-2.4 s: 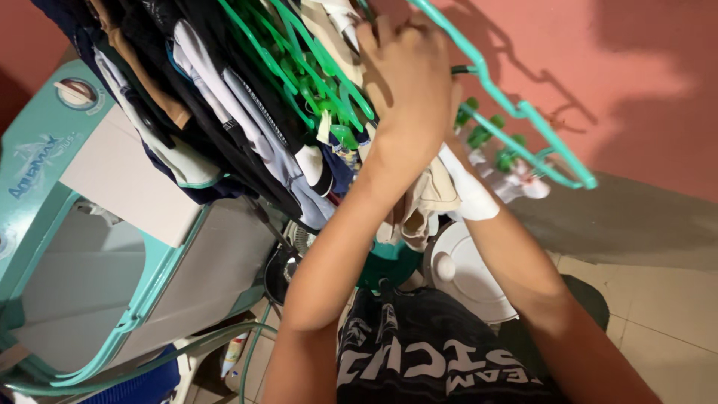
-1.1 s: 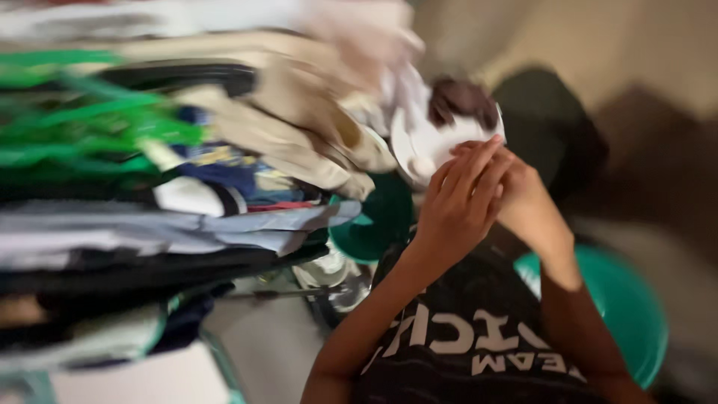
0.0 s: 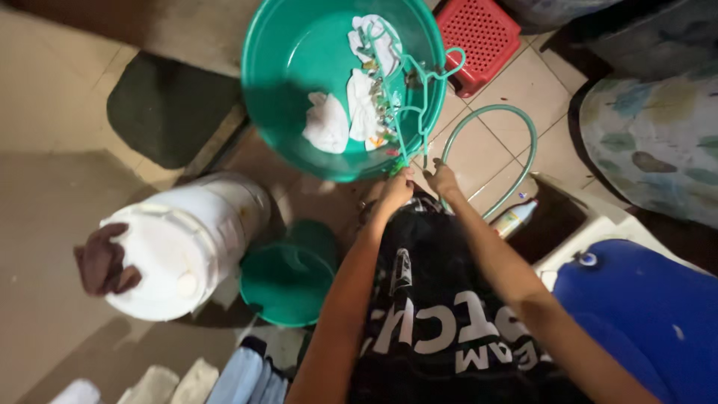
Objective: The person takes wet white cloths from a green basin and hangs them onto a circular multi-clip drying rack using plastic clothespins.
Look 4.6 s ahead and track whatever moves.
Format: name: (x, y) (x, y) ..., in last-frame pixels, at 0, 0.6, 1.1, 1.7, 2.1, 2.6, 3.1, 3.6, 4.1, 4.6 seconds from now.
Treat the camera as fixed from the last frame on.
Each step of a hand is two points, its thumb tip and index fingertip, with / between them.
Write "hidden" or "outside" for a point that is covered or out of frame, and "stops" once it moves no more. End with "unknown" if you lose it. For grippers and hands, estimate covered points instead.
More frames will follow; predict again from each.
teal clip hanger with multicolored clothespins: (406, 99) (398, 107) (285, 157) (71, 311) outside outside outside outside hidden hidden
left hand: (415, 175)/(417, 162) (380, 157)/(386, 155) (281, 189)/(285, 178) (119, 327)/(103, 321) outside outside outside outside (268, 234)/(269, 222) (385, 188)/(380, 182)
right hand: (413, 161)/(430, 141) (439, 169)/(432, 170) (396, 219)/(389, 207) (46, 354)/(38, 351) outside outside outside outside (273, 237)/(261, 228) (405, 189)/(397, 185)

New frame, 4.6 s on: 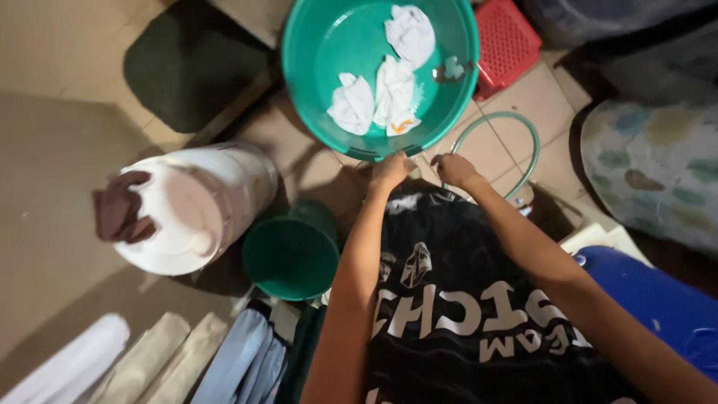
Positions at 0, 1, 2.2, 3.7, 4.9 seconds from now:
white cloth with orange mark: (395, 97) (420, 108) (396, 238) (306, 269) outside
left hand: (412, 163)/(407, 157) (415, 113)/(418, 107) (357, 217)/(367, 199) (306, 285)/(310, 279) (14, 386)/outside
right hand: (436, 163)/(427, 159) (431, 112)/(430, 109) (427, 219)/(425, 220) (315, 260)/(303, 263) outside

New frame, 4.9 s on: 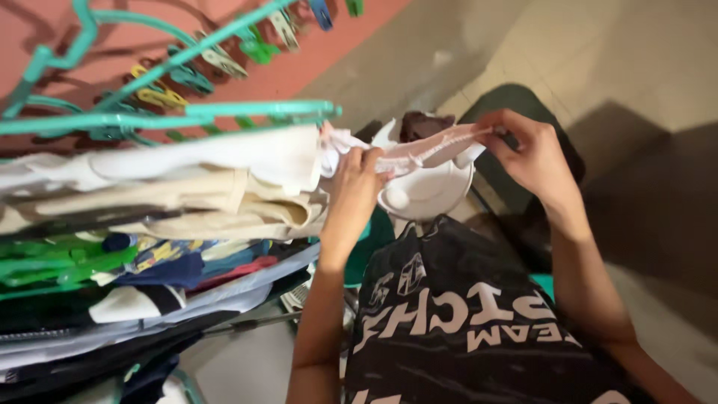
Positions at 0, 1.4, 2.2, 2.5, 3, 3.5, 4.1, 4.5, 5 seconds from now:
teal clip hanger with multicolored clothespins: (168, 56) (257, 54) (243, 50) (249, 46) (185, 19) (185, 19) (185, 19) (227, 30) (248, 33)
white cloth with orange mark: (432, 149) (489, 57) (471, 97) (477, 92) (453, 102) (383, 84) (403, 61) (397, 74) (420, 86)
left hand: (389, 176)/(382, 151) (471, 41)/(448, 14) (430, 49)/(434, 32) (438, 51)/(436, 38) (426, 105)/(414, 78) (377, 119)/(383, 88) (344, 46)/(305, 29) (343, 22)/(334, 0) (366, 41)/(355, 40)
right hand: (480, 137)/(479, 126) outside (493, 54)/(498, 37) (499, 43)/(503, 30) (488, 32)/(495, 18) (389, 107)/(378, 75) (391, 75)/(382, 65) (399, 31)/(399, 20) (411, 34)/(415, 26)

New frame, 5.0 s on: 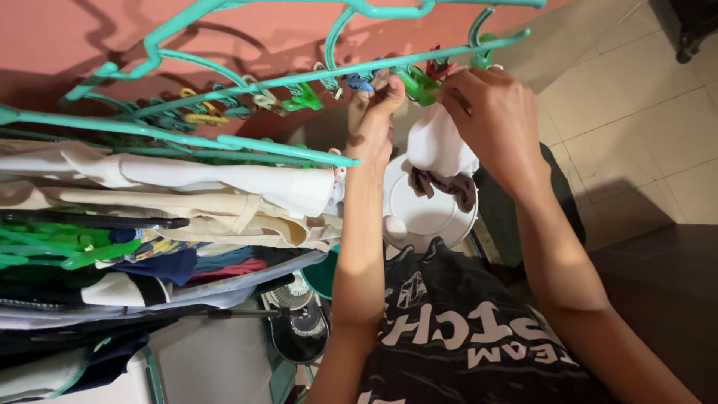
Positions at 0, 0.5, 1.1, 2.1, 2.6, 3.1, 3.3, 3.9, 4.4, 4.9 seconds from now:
teal clip hanger with multicolored clothespins: (292, 54) (272, 67) stops
white cloth with orange mark: (440, 137) (402, 125) stops
white mesh cloth: hidden hidden (474, 373) (474, 373) (467, 367) outside outside outside outside (358, 303)
left hand: (399, 84)/(389, 80) (404, 136)/(364, 103) (442, 346)/(466, 335) (428, 383)/(430, 383) (457, 367)/(453, 360) outside outside (362, 386)/(382, 376) (368, 355)/(375, 341) (346, 277)/(347, 273)
right hand: (440, 96)/(446, 90) (420, 152)/(417, 122) (457, 358)/(465, 346) outside (426, 395)/(433, 389) outside outside outside/(422, 383) (379, 385)/(392, 356) (407, 297)/(413, 286)

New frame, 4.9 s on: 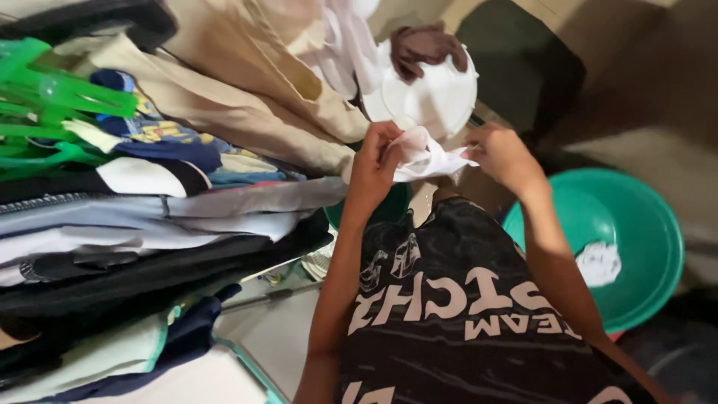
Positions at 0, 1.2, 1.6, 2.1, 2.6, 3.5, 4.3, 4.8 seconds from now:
white mesh cloth: (426, 157) (409, 27) (413, 23) (422, 1) outside outside outside outside
left hand: (398, 146)/(398, 140) (386, 54)/(367, 46) (389, 50)/(374, 35) (383, 45)/(377, 26) outside outside (364, 21)/(357, 16) outside
right hand: (465, 154)/(465, 141) outside (435, 2)/outside outside outside outside outside outside

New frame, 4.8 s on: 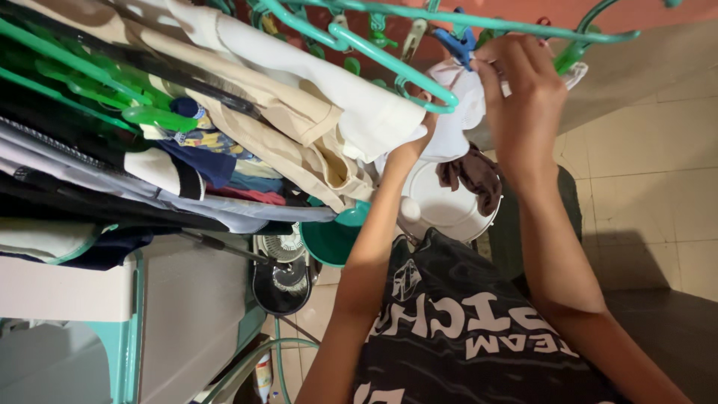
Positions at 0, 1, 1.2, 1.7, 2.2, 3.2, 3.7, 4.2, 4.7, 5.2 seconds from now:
teal clip hanger with multicolored clothespins: (421, 16) (421, 16) (421, 16) (444, 0) (452, 17) (458, 32) (445, 56) hidden hidden hidden
white mesh cloth: (452, 110) (399, 75) (417, 100) (444, 119) (446, 128) (437, 140) (471, 120) hidden hidden hidden
left hand: (441, 109)/(440, 100) (365, 72)/(367, 59) (361, 43)/(365, 28) (387, 58)/(394, 41) (387, 60)/(394, 41) (385, 81)/(395, 62) (417, 160)/(416, 151) (427, 257)/(450, 236) outside outside
right hand: (481, 64)/(485, 60) (403, 84)/(411, 63) (418, 77)/(416, 55) (454, 61)/(464, 44) (462, 66)/(476, 61) (462, 80)/(466, 73) (426, 138)/(433, 109) (439, 265)/(454, 243) outside outside

